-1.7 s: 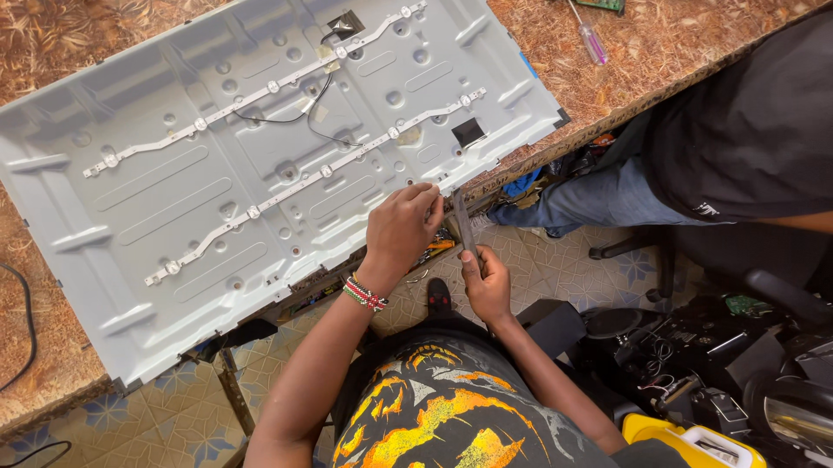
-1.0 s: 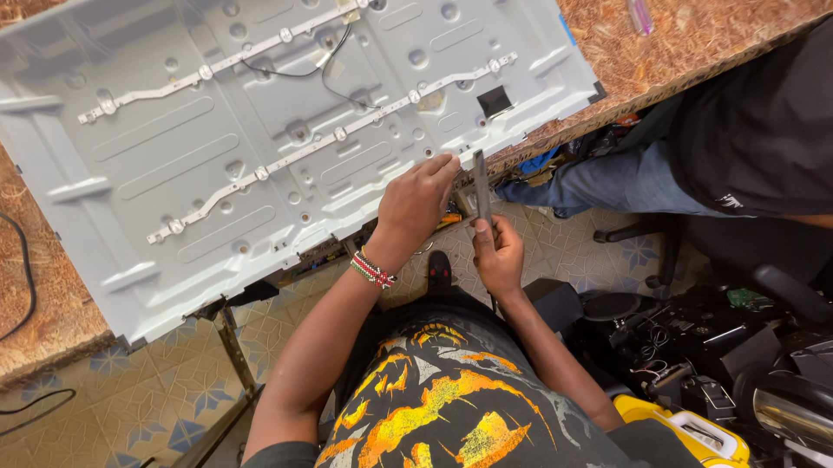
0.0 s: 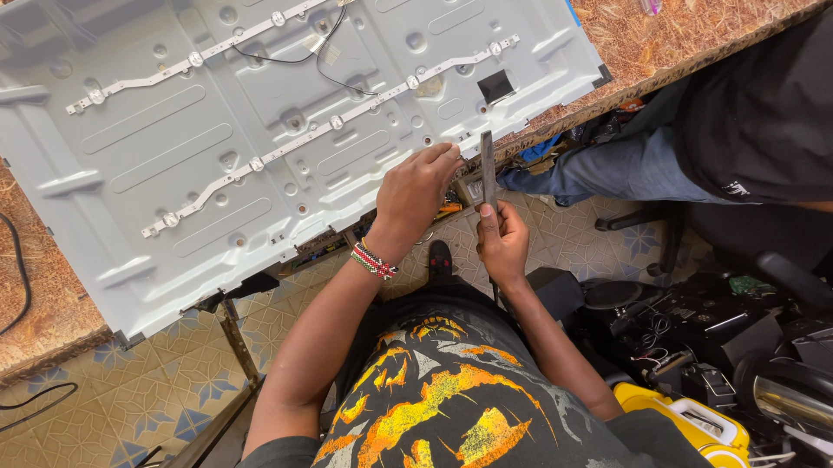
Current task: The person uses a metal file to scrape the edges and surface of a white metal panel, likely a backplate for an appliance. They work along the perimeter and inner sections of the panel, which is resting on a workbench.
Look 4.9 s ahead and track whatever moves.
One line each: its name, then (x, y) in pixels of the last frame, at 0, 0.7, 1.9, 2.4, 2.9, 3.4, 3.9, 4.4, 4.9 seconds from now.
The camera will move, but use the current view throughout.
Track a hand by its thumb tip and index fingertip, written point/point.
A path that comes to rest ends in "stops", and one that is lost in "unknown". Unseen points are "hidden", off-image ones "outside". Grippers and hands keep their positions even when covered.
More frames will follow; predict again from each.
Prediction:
flat metal file: (489, 198) (482, 181) (505, 206) (380, 159) (452, 198) (478, 221) (490, 176) (464, 170) (505, 227)
left hand: (457, 163)/(458, 150) (450, 162)/(463, 148) (462, 172)/(462, 162) (444, 174)/(453, 183) (451, 170)/(460, 160) (460, 167)/(458, 156) (445, 173)/(461, 155) stops
right hand: (487, 207)/(477, 211) (474, 201)/(480, 181) (494, 229)/(487, 215) (368, 172)/(300, 125) (460, 194)/(439, 167) (489, 208)/(471, 195) (480, 191)/(471, 192) (459, 187)/(459, 174) (497, 236)/(490, 232)

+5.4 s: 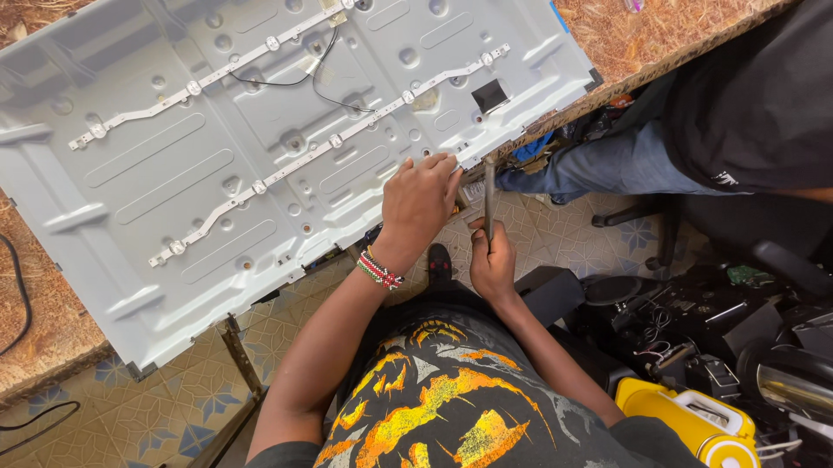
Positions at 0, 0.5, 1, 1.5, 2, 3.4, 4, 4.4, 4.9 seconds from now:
flat metal file: (489, 214) (466, 211) (441, 195) (448, 206) (465, 210) (378, 226) (386, 218) (407, 235) (386, 222)
white metal backplate panel with LED strips: (280, 116) (274, 120) (274, 124) (275, 117) (274, 113) (310, 112) stops
left hand: (459, 172)/(455, 160) (420, 220)/(407, 172) (410, 210)/(409, 179) (412, 207)/(408, 175) (437, 187)/(423, 169) (356, 238)/(344, 215) stops
right hand: (485, 232)/(473, 229) (460, 223)/(459, 221) (449, 194)/(436, 202) (458, 209)/(449, 216) (476, 210)/(459, 221) (383, 239)/(380, 237) (386, 234)/(384, 230) (410, 249)/(409, 250) (388, 224)/(384, 229)

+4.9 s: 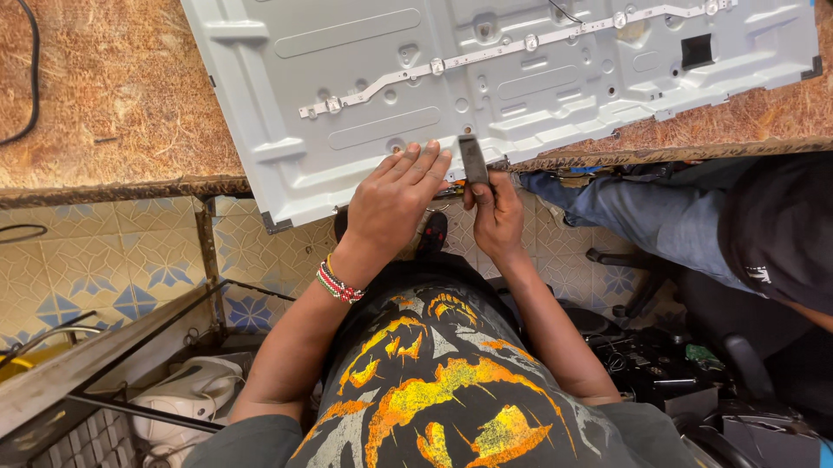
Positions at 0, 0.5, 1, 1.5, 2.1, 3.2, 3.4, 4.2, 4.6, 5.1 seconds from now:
flat metal file: (478, 179) (489, 197) (476, 195) (490, 172) (505, 202) (535, 220) (537, 215) (532, 202) (561, 222) (640, 159)
white metal backplate panel with LED strips: (478, 18) (482, 23) (484, 14) (488, 8) outside outside outside outside outside outside
left hand: (448, 181)/(449, 153) (445, 179)/(445, 151) (441, 175)/(445, 147) (456, 179)/(456, 152) (460, 177)/(460, 152) (522, 160)/(527, 136) (518, 159)/(525, 136) (504, 161)/(522, 133) (455, 181)/(486, 145) (486, 122)/(476, 130)
right hand: (481, 183)/(472, 185) (491, 199)/(478, 200) (484, 202)/(471, 213) (495, 189)/(482, 187) (513, 215)/(495, 222) (545, 229)/(522, 241) (546, 226)/(523, 238) (523, 217)/(515, 213) (539, 222)/(543, 226) (575, 153)/(581, 143)

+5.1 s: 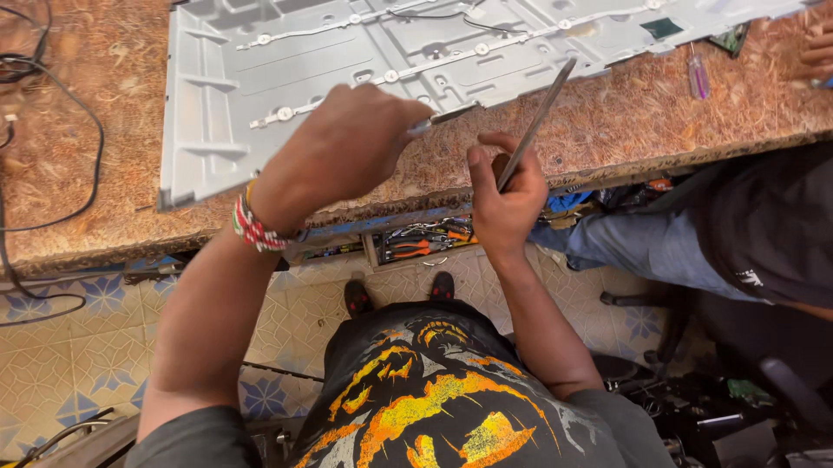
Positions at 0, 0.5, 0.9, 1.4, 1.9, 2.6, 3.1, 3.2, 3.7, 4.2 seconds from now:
flat metal file: (523, 146) (484, 112) (508, 101) (447, 79) (497, 142) (455, 117) (486, 72) (512, 95) (463, 108) (501, 125)
white metal backplate panel with LED strips: (427, 42) (401, 32) (400, 30) (402, 32) (399, 16) outside outside outside outside (440, 8)
left hand: (404, 133)/(399, 141) (389, 108)/(374, 113) (393, 102)/(363, 99) (391, 105)/(367, 104) (384, 91)/(345, 79) (396, 89)/(376, 91) (396, 77)/(375, 86) (399, 86)/(372, 90) (410, 72)/(367, 86) (409, 97)/(423, 103)
right hand: (475, 148)/(481, 142) (459, 105)/(479, 91) (476, 118)/(475, 125) (440, 118)/(439, 109) (483, 173)/(482, 155) (443, 147)/(441, 126) (466, 114)/(463, 83) (486, 140)/(477, 109) (447, 143)/(449, 124) (486, 153)/(479, 137)

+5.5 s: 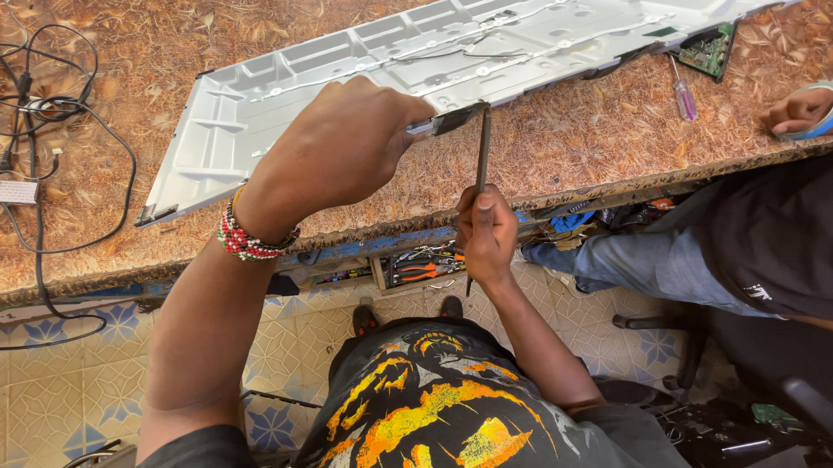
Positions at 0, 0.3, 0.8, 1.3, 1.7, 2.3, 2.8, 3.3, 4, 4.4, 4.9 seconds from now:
flat metal file: (480, 189) (476, 190) (490, 204) (483, 221) (574, 187) (544, 158) (505, 185) (503, 171) (502, 188) (501, 187) (502, 244)
white metal backplate panel with LED strips: (423, 60) (420, 63) (419, 72) (426, 78) (433, 86) (433, 91) (437, 88) (432, 86) (434, 83) (433, 85) (427, 95)
left hand: (397, 134)/(394, 143) (398, 136)/(398, 146) (407, 145)/(397, 158) (404, 163)/(428, 162) (423, 171)/(438, 169) (426, 183)/(445, 175) (425, 175)/(442, 175) (424, 165)/(435, 174) (421, 171)/(438, 172) (415, 175)/(434, 178) (412, 206)/(444, 190)
right hand: (484, 200)/(459, 212) (478, 197)/(458, 211) (477, 206)/(484, 221) (476, 213)/(474, 230) (522, 174)/(538, 163) (505, 153)/(507, 142) (502, 200)/(514, 162) (499, 184)/(514, 151) (480, 210)/(489, 195) (489, 198)/(503, 182) (488, 252)/(484, 260)

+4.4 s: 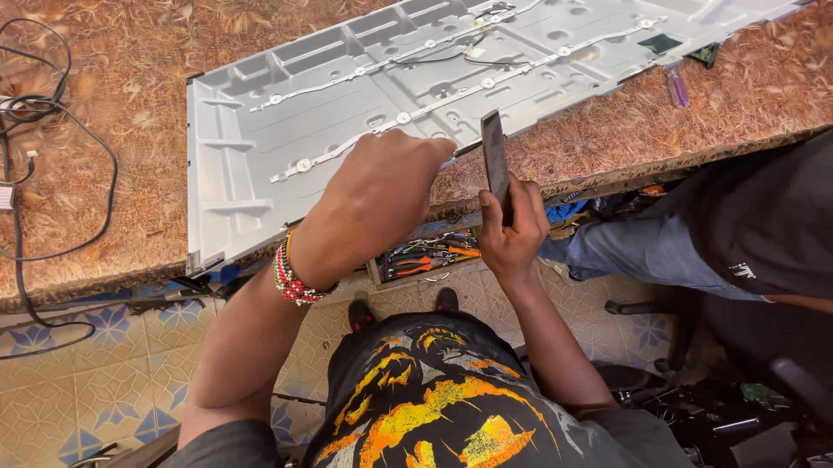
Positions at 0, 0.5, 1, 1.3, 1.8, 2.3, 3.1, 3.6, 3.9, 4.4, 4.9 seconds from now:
flat metal file: (498, 179) (500, 238) (518, 239) (511, 244) (519, 221) (461, 219) (505, 256) (524, 255) (524, 271) (455, 287) (402, 274)
white metal backplate panel with LED strips: (427, 75) (420, 85) (424, 123) (423, 125) (427, 108) (423, 114) (428, 107) (446, 125) (446, 125) (446, 125) (424, 162)
left hand: (411, 170)/(431, 172) (408, 202)/(441, 184) (434, 256)/(444, 227) (432, 253)/(443, 225) (439, 235)/(445, 204) (421, 245)/(417, 219) (443, 239)/(435, 206) (511, 254)/(515, 227) (530, 268)/(525, 238) (374, 292)/(356, 257) (345, 291)/(343, 273)
right hand: (487, 192)/(500, 175) (487, 246)/(483, 254) (498, 221)/(495, 235) (490, 223)/(476, 231) (509, 210)/(487, 228) (456, 224)/(462, 230) (506, 260)/(501, 266) (528, 258)/(517, 264) (527, 279)/(523, 268) (458, 298)/(451, 293) (401, 293)/(401, 285)

